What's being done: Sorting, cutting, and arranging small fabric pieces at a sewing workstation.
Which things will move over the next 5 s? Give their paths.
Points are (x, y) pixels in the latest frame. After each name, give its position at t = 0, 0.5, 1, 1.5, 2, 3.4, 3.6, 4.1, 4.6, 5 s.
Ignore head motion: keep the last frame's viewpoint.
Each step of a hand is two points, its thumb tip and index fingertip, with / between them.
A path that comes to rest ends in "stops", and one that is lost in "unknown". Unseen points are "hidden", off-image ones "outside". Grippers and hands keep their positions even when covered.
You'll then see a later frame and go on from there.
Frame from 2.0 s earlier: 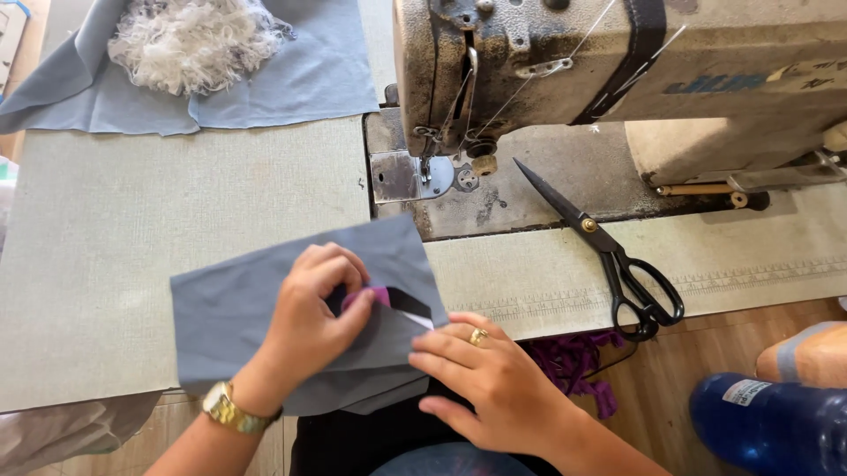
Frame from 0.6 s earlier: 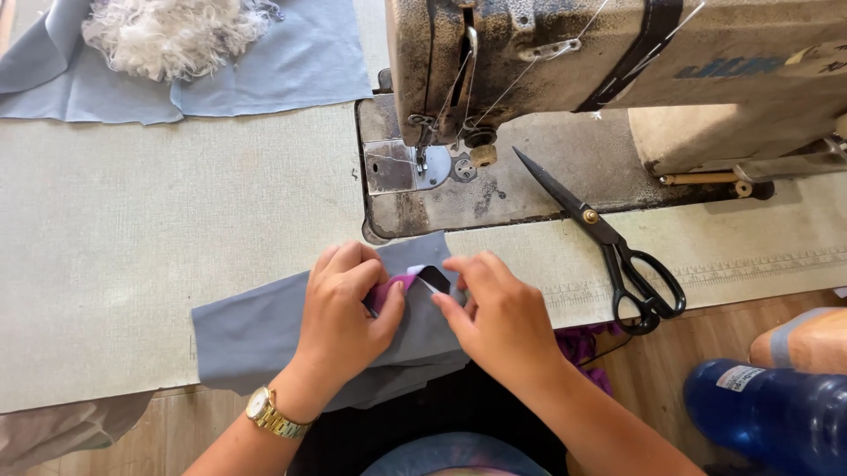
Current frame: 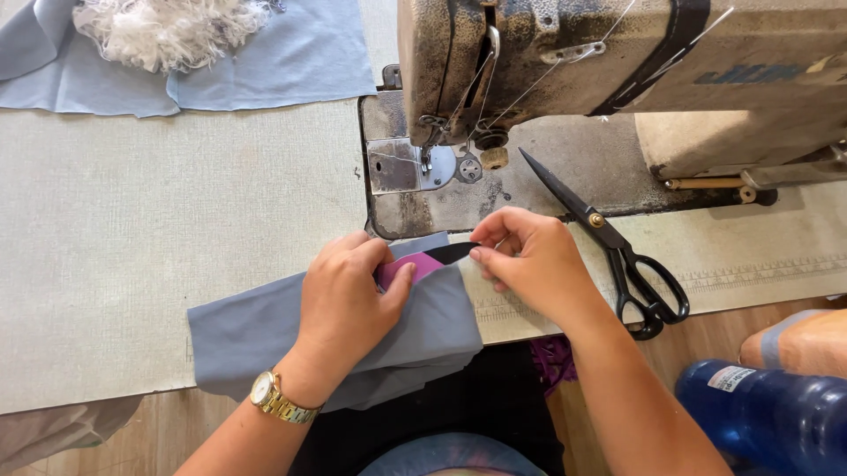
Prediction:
folded gray fabric panel: (331, 328) (332, 327) (333, 326) (339, 311) (336, 304) (348, 307) (349, 314) (345, 313) (341, 304) (338, 281)
pink and black fabric scrap: (426, 262) (436, 257) (435, 262) (444, 225) (448, 212) (461, 240) (467, 256) (507, 313) (563, 394) (535, 332)
left hand: (409, 270)/(382, 279) (406, 264)/(389, 268) (397, 293)/(401, 259) (412, 288)/(423, 234) (415, 272)/(426, 229) (422, 299)/(446, 265) (417, 312)/(449, 283) (423, 318)/(439, 273) (415, 288)/(427, 243) (404, 248)/(418, 205)
right hand: (479, 258)/(476, 242) (484, 253)/(481, 242) (440, 308)/(436, 274) (443, 272)/(447, 235) (442, 287)/(453, 251) (560, 270)/(542, 288) (520, 256)/(527, 238) (552, 414)/(557, 434) (559, 379)/(581, 384) (532, 328)/(541, 332)

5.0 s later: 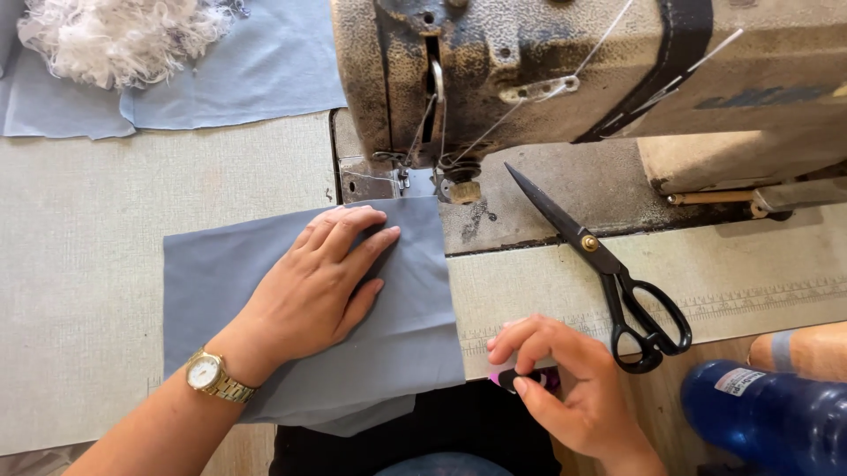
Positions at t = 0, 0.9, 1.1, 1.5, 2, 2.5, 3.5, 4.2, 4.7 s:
folded gray fabric panel: (312, 315) (290, 305) (290, 304) (291, 304) (288, 315) (294, 319) stops
pink and black fabric scrap: (521, 379) (506, 372) (507, 373) (506, 375) (506, 374) (505, 372) (419, 237) (407, 223) (404, 224)
left hand: (382, 280)/(396, 233) (364, 260)/(376, 211) (364, 262)/(376, 212) (381, 291)/(380, 216) (382, 315)/(390, 214) (390, 320)/(389, 241) (370, 252)/(368, 245) (349, 233)/(371, 234) (360, 242)/(375, 240)
right hand: (518, 374)/(528, 380) (508, 367)/(518, 373) (509, 369)/(519, 374) (508, 370)/(519, 376) (508, 370)/(519, 375) (507, 365)/(514, 369) (450, 233)/(461, 210) (449, 226)/(442, 221) (453, 224)/(443, 220)

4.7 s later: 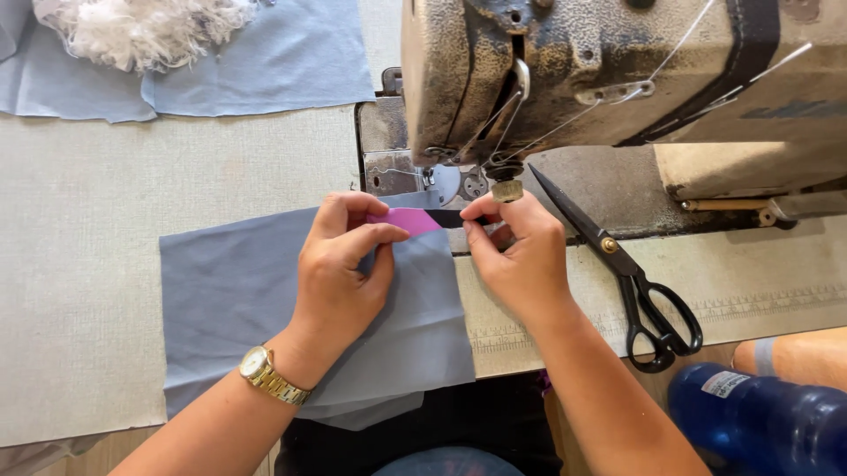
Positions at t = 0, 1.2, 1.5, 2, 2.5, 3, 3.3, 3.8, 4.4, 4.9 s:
pink and black fabric scrap: (429, 219) (436, 212) (440, 214) (439, 205) (438, 197) (436, 196) (438, 192) stops
left hand: (385, 237)/(403, 235) (404, 252)/(413, 230) (413, 294)/(415, 235) (423, 282)/(415, 223) (420, 272)/(420, 210) (414, 273)/(416, 210) (414, 269)/(418, 206) stops
right hand: (474, 222)/(466, 216) (477, 216)/(478, 207) (473, 230)/(474, 229) (455, 246)/(452, 235) (450, 246)/(455, 220) (448, 247)/(462, 199) (447, 247)/(466, 196) (449, 249)/(465, 201) stops

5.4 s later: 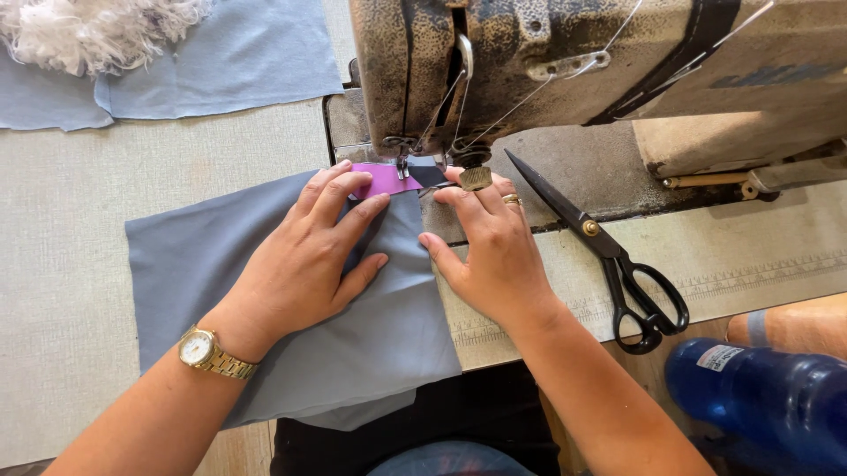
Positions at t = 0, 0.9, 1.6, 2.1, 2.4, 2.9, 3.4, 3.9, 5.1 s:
left hand: (384, 256)/(387, 198) (387, 256)/(378, 190) (386, 254)/(387, 193) (388, 255)/(391, 189) (386, 261)/(373, 183) (392, 258)/(397, 187) (391, 257)/(401, 187) stops
right hand: (428, 241)/(439, 196) (420, 241)/(451, 253) (419, 244)/(419, 221) (421, 248)/(415, 222) (421, 252)/(435, 219) (714, 236)/(764, 210) (720, 227)/(814, 176) (713, 232)/(812, 177) (740, 228)/(762, 200)

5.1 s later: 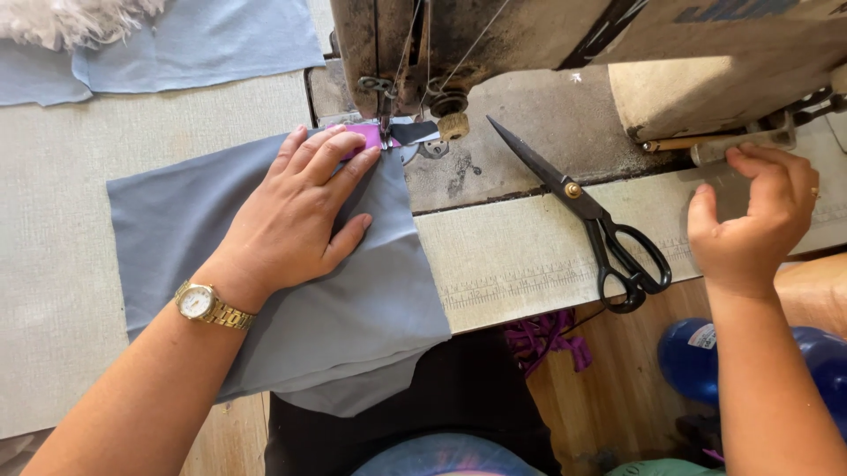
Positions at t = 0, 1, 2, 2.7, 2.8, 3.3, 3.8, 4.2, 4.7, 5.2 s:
black tailor scissors: (580, 200) (580, 200) (447, 265) (423, 230) (428, 234) (598, 209) (625, 188) (614, 190) (612, 190) hidden
left hand: (368, 218)/(377, 146) (359, 187)/(363, 136) (353, 111)/(349, 111) (350, 109)/(341, 119) (336, 104)/(332, 111) outside outside (72, 421)/(77, 396) outside outside
right hand: (713, 187)/(733, 157) (705, 191)/(759, 168) (509, 346)/(502, 353) (460, 288)/(467, 307) (465, 304)/(478, 315) (600, 278)/(624, 273) (632, 274)/(654, 254) (619, 269)/(644, 248) (621, 266)/(643, 243) outside/(214, 450)

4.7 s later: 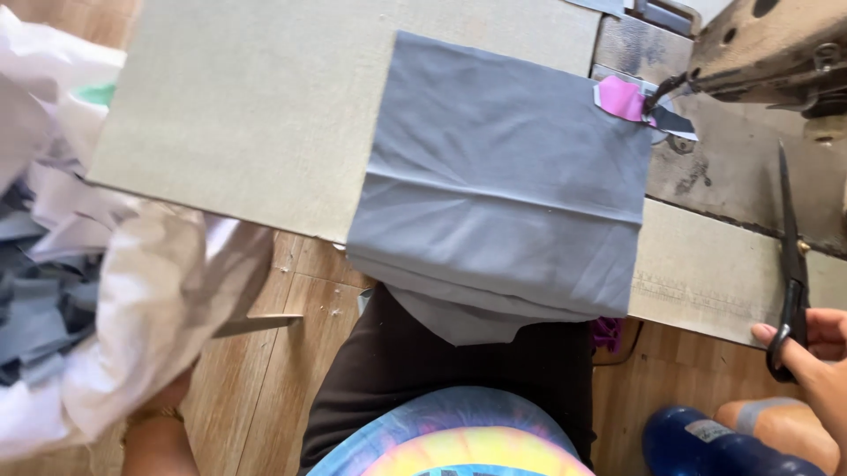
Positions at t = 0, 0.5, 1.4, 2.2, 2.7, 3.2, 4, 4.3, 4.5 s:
white sack of fabric scraps: (86, 278) (203, 349) (132, 404) (158, 364) stops
white fabric strip: hidden hidden hidden hidden (64, 320) (19, 444) (96, 450) stops
purple striped fabric scrap: hidden hidden hidden hidden hidden (111, 341) (179, 286) (114, 297) outside
left hand: (130, 323)/(123, 305) outside (203, 450)/(226, 373) (152, 272)/(146, 208) (64, 319)/(71, 354) outside (157, 293)/(169, 292) (141, 275)/(130, 287) (45, 328)/(28, 329)
right hand: (759, 329)/(788, 318) (513, 367)/(500, 318) (196, 288)/(181, 230) (251, 327)/(217, 323) (158, 330)/(147, 327) (270, 381)/(266, 363) (86, 289)/(49, 290) (163, 277)/(131, 279) (77, 387)/(19, 286)

